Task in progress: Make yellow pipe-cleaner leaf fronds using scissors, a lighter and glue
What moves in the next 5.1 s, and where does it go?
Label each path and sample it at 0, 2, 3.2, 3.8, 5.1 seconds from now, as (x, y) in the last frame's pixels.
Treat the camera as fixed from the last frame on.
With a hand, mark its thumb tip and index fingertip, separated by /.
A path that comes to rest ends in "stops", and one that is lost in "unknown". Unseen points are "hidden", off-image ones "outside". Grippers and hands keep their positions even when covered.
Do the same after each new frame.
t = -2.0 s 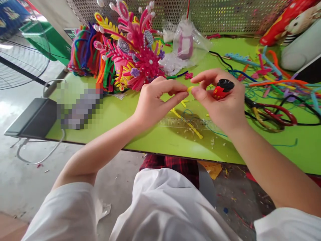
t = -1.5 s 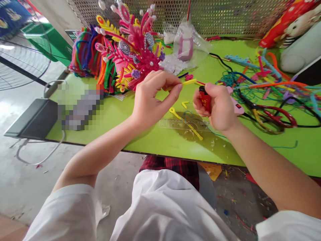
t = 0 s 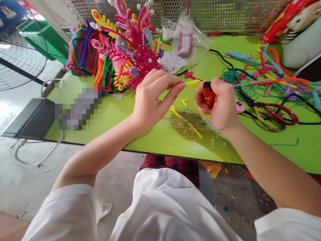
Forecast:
red and black lighter: (209, 95) (201, 100) (213, 95) (212, 89) (225, 88)
short yellow pipe cleaner: (191, 83) (188, 87) (192, 92) (196, 97) (201, 101)
left hand: (190, 91)/(181, 92) (191, 80)/(176, 98) (187, 100)/(196, 93) (185, 103)/(196, 100) (189, 106)/(188, 100)
right hand: (216, 67)/(200, 103) (203, 78)/(198, 105) (194, 91)/(199, 98) (189, 99)/(199, 103) (202, 100)/(205, 100)

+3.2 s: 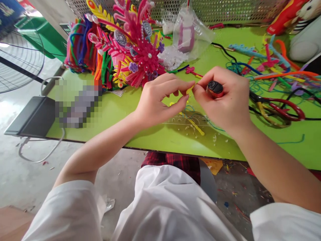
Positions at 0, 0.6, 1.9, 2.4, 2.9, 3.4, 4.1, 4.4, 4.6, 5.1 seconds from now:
red and black lighter: (215, 90) (214, 84) (229, 83) (210, 92) (207, 94) stops
short yellow pipe cleaner: (193, 88) (197, 93) (203, 96) (190, 77) (193, 83) stops
left hand: (188, 96)/(197, 88) (186, 99)/(197, 95) (190, 102)/(189, 96) (179, 84)/(182, 87) (179, 90)/(183, 92) (178, 89)/(181, 93) (182, 86)/(179, 93) (181, 89)/(179, 94) stops
right hand: (195, 86)/(201, 94) (190, 95)/(200, 99) (204, 96)/(207, 96) (208, 73)/(207, 101) (204, 77)/(203, 102) (203, 78)/(203, 102) (204, 72)/(204, 101) (202, 79)/(203, 102) (201, 76)/(202, 102) (203, 75)/(202, 103)

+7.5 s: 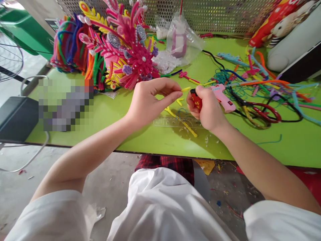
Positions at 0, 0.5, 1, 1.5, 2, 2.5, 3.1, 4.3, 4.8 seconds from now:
red and black lighter: (196, 100) (194, 102) (194, 102) (197, 96) (194, 101) (198, 93) (201, 98) (210, 87) (211, 87)
short yellow pipe cleaner: (185, 90) (184, 91) (184, 97) (183, 94) (184, 96) (182, 94) (181, 97) (188, 98) (190, 97)
left hand: (182, 94)/(181, 92) (183, 92)/(181, 97) (190, 95)/(178, 110) (189, 92)/(176, 107) (188, 95)/(177, 109) (184, 94)/(177, 105) (181, 99)/(183, 97) (179, 109)/(191, 99) (178, 111)/(194, 94)
right hand: (198, 77)/(195, 107) (195, 82)/(194, 111) (192, 90)/(198, 108) (194, 86)/(196, 105) (191, 92)/(196, 109) (187, 92)/(189, 99) (186, 96)/(186, 98) (186, 90)/(193, 100) (186, 92)/(196, 100)

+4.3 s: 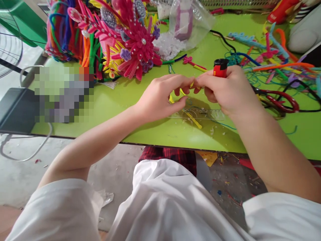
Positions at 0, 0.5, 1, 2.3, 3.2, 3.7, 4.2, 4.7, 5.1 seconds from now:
red and black lighter: (219, 70) (220, 70) (217, 75) (228, 76) (209, 91) (207, 95) (212, 95) (229, 69) (202, 61)
short yellow pipe cleaner: (193, 86) (195, 84) (190, 82) (190, 88) (183, 77) (186, 82) (186, 95) (176, 88) (172, 85)
short yellow pipe cleaner: (200, 68) (200, 68) (200, 68) (200, 68) (200, 68) (200, 68) (200, 68) (200, 68) (204, 57)
left hand: (182, 98)/(197, 86) (182, 101)/(200, 81) (188, 85)/(193, 79) (192, 93)/(181, 91) (186, 77)/(181, 85) (189, 83)/(183, 90) (189, 103)/(179, 106) (174, 86)/(170, 91) (162, 81)/(162, 84)
right hand: (191, 76)/(198, 88) (191, 78)/(202, 87) (191, 78)/(192, 83) (193, 87)/(196, 97) (194, 87)/(189, 85) (192, 89)/(189, 92) (185, 101)/(182, 92) (202, 75)/(202, 69) (196, 69)/(210, 62)

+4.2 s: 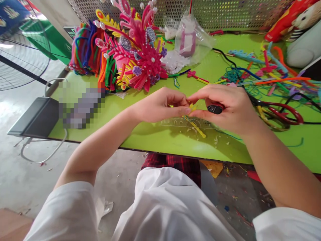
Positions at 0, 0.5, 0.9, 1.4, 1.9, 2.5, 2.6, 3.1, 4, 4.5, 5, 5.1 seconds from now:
red and black lighter: (215, 108) (230, 85) (204, 75) (207, 73) (227, 48) (218, 81) (220, 81) (211, 91) stops
short yellow pipe cleaner: (191, 106) (181, 99) (177, 95) (177, 95) (177, 95) (177, 95) (177, 95) (177, 95) hidden hidden hidden hidden
short yellow pipe cleaner: (203, 80) (203, 80) (208, 70) (213, 59) (218, 49) (198, 79) (199, 83) (192, 75) (193, 80) (194, 83) stops
left hand: (194, 115)/(185, 117) (180, 98)/(176, 101) (168, 93)/(168, 95) (170, 85)/(172, 86) (176, 80)/(177, 82) (188, 94)/(192, 86) (185, 90)/(189, 86) (178, 81)/(180, 81) (180, 86)/(183, 90) (182, 88)/(184, 91) (186, 88)/(184, 95) (186, 88)/(184, 95)
right hand: (190, 112)/(187, 105) (205, 89)/(205, 84) (200, 81)/(212, 76) (204, 78)/(208, 75) (216, 58)/(216, 54) (190, 83)/(198, 79) (193, 80)/(197, 82) (210, 71)/(205, 100) (214, 67)/(208, 101) (213, 69)/(210, 102) (211, 69)/(210, 102) (209, 72)/(210, 103)

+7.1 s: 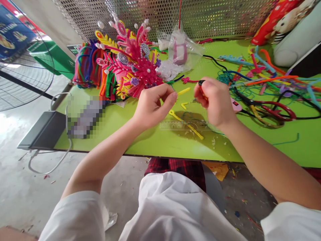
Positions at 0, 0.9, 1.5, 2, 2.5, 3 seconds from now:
red and black lighter: (203, 89) (199, 100) (197, 99) (203, 96) stops
short yellow pipe cleaner: (184, 92) (183, 88) (184, 89) (187, 86) stops
left hand: (176, 95)/(172, 105) (171, 93)/(173, 95) (172, 94)/(173, 97) (178, 91)/(175, 95) (179, 93)/(176, 97) (179, 92)/(177, 99)
right hand: (198, 82)/(197, 98) (193, 80)/(187, 100) (191, 84)/(196, 108) (197, 80)/(198, 105) stops

